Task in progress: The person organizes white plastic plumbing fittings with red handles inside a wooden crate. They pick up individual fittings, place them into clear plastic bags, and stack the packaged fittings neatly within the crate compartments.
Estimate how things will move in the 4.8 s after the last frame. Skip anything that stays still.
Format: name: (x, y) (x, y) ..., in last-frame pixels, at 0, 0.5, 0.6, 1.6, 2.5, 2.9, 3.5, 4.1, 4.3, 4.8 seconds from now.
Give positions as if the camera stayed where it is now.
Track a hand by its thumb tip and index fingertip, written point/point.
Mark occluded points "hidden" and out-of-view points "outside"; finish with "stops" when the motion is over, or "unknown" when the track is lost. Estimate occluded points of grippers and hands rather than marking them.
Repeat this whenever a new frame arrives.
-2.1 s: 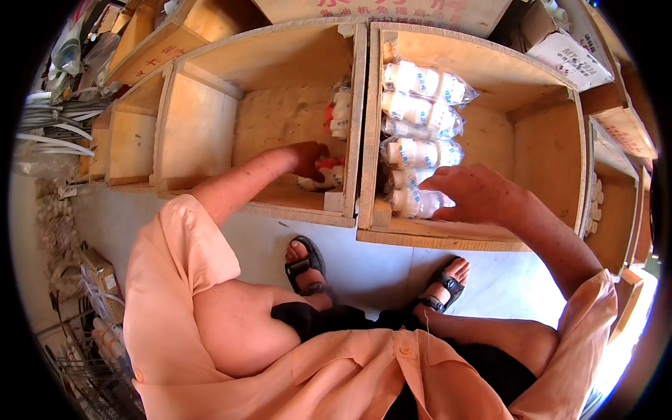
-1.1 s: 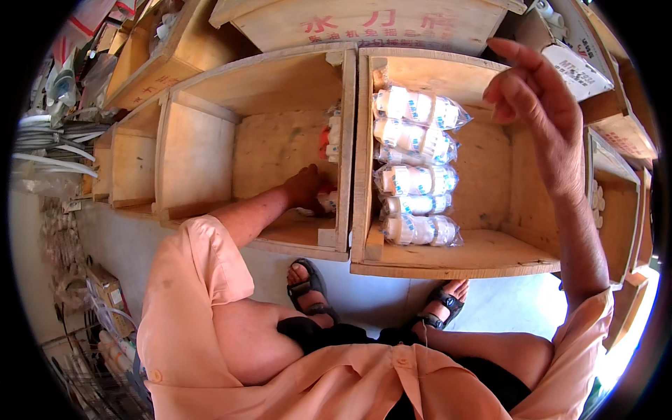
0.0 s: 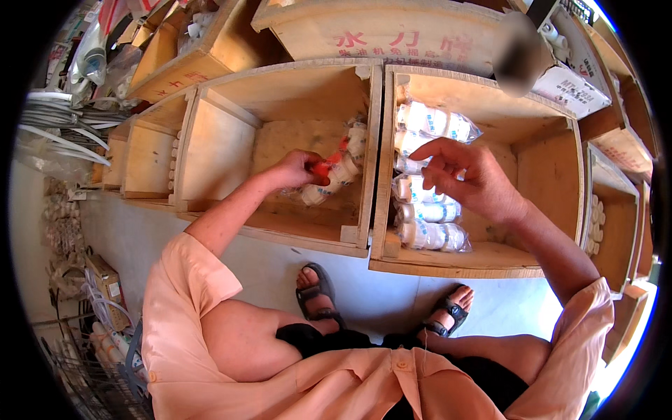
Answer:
bagged white valve with red handle: (333, 176) (328, 154) (330, 152) (357, 171) (354, 167) (355, 164) (347, 156) (357, 166) (358, 167) (366, 156)
left hand: (326, 185)/(326, 172) (320, 159)/(321, 145) (320, 158)/(322, 141) (361, 193)/(365, 162) (355, 190)/(359, 158) (357, 184)/(364, 157) (354, 175)/(361, 146) (364, 187)/(366, 156) (364, 187)/(369, 155) (352, 189)/(363, 159)
right hand: (434, 179)/(419, 161) (452, 62)/(437, 38) (412, 102)/(409, 80) (368, 124)/(371, 121) (395, 137)/(396, 137) (404, 133)/(404, 136) (530, 36)/(513, 30) (385, 133)/(386, 131) (387, 131)/(388, 130) (405, 120)/(403, 123)

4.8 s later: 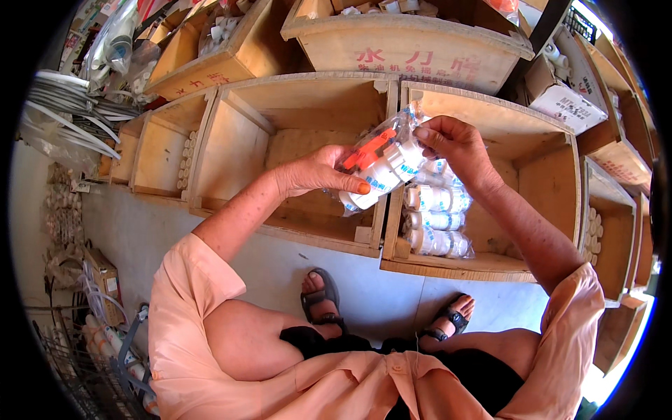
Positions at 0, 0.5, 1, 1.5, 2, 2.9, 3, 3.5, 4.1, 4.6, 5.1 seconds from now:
bagged white valve with red handle: (382, 163) (383, 165) (441, 195) (442, 212) stops
bagged white valve with red handle: hidden hidden hidden (383, 173) (383, 173) (364, 158) (365, 158) (367, 159) (364, 160) (346, 160) (353, 133)
left hand: (369, 193)/(377, 167) (368, 186)/(374, 163) (414, 190)/(417, 166) (409, 159)/(412, 149) (387, 137)/(393, 133) (357, 173)/(346, 160) (358, 173)/(346, 158) (366, 163)/(360, 164) (363, 162)/(355, 166) (343, 157)/(337, 151) (334, 136)/(333, 118)
right hand: (418, 132)/(416, 135) (416, 146)/(414, 136) (474, 184)/(459, 171) (465, 211)/(461, 210) (458, 222)/(464, 230) (473, 244)/(472, 234) (478, 247)/(474, 236) (487, 255)/(478, 240) (491, 254)/(485, 236) (504, 223)/(501, 203) (441, 171)/(443, 132)

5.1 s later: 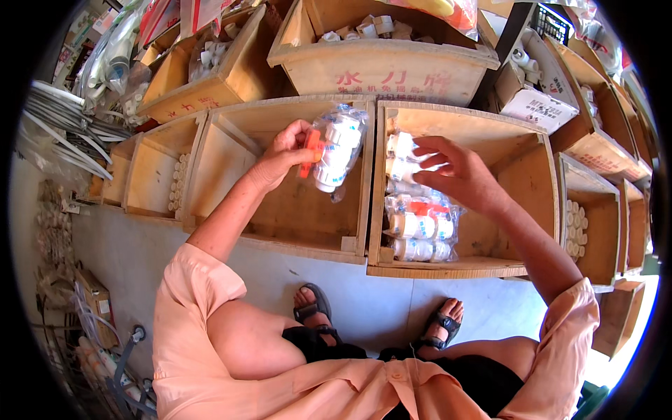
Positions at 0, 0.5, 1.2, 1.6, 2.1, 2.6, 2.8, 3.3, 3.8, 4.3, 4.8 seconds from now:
bagged white valve with red handle: (335, 150) (368, 175) (382, 161) (382, 160) (385, 161) (381, 169) (375, 170) (362, 152) (366, 140) (374, 141) (375, 143)
left hand: (318, 155)/(316, 138) (365, 190)/(370, 154) (380, 190)/(377, 152) (378, 193)/(374, 152) (381, 192)/(372, 153) (380, 177)/(377, 156) (377, 177)/(378, 161) (364, 150)/(364, 150) (369, 127)/(368, 134) (351, 120)/(380, 127) (365, 131)/(373, 135)
right hand: (417, 180)/(417, 144) (376, 180)/(389, 146) (406, 154)/(410, 147) (423, 130)/(419, 140) (415, 151)/(418, 153) (420, 147)/(417, 149) (418, 147)/(416, 149) (414, 146)/(401, 152) (363, 193)/(366, 194) (366, 199)/(376, 194) (369, 202)/(382, 191)

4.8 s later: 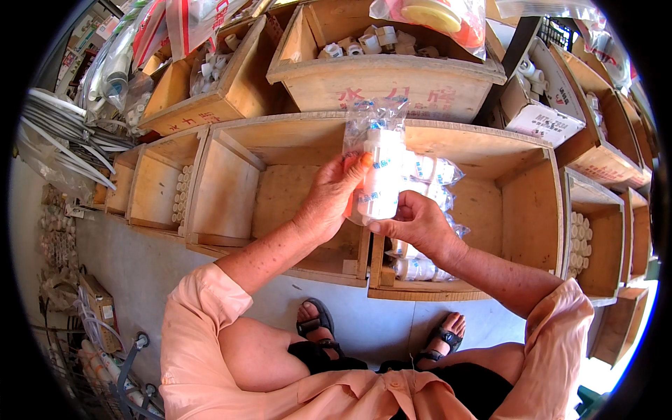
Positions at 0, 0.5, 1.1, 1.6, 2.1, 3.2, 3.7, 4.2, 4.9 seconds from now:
bagged white valve with red handle: (377, 170) (376, 168) (376, 167) (379, 178) (381, 178) (390, 193) (393, 204) (390, 204) (397, 173)
left hand: (367, 155)/(376, 157) (371, 170)/(378, 160) (353, 147)/(379, 150) (373, 160)/(387, 160) (384, 173)/(387, 179) (394, 220)/(394, 179) (396, 235)/(401, 197) (392, 224)/(395, 189) (356, 155)/(368, 157)
right hand: (371, 226)/(385, 212) (374, 227)/(383, 204) (381, 228)/(377, 200) (382, 243)/(377, 206) (383, 245)/(384, 211) (421, 181)/(412, 152) (427, 162)/(415, 161) (412, 191)/(412, 176) (438, 169)/(426, 165)

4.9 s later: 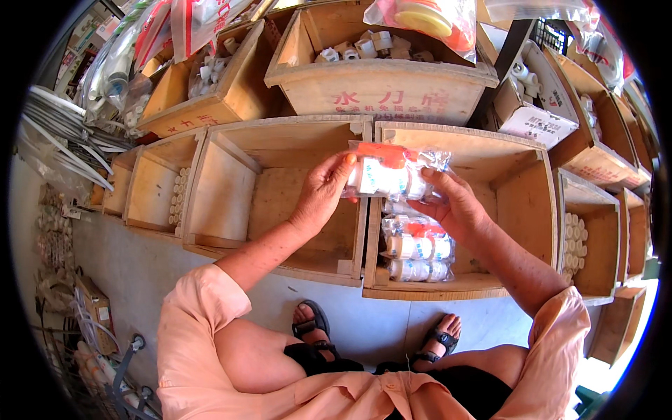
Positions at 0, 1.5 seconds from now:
right hand: (431, 170)/(418, 167) (427, 178)/(409, 178)

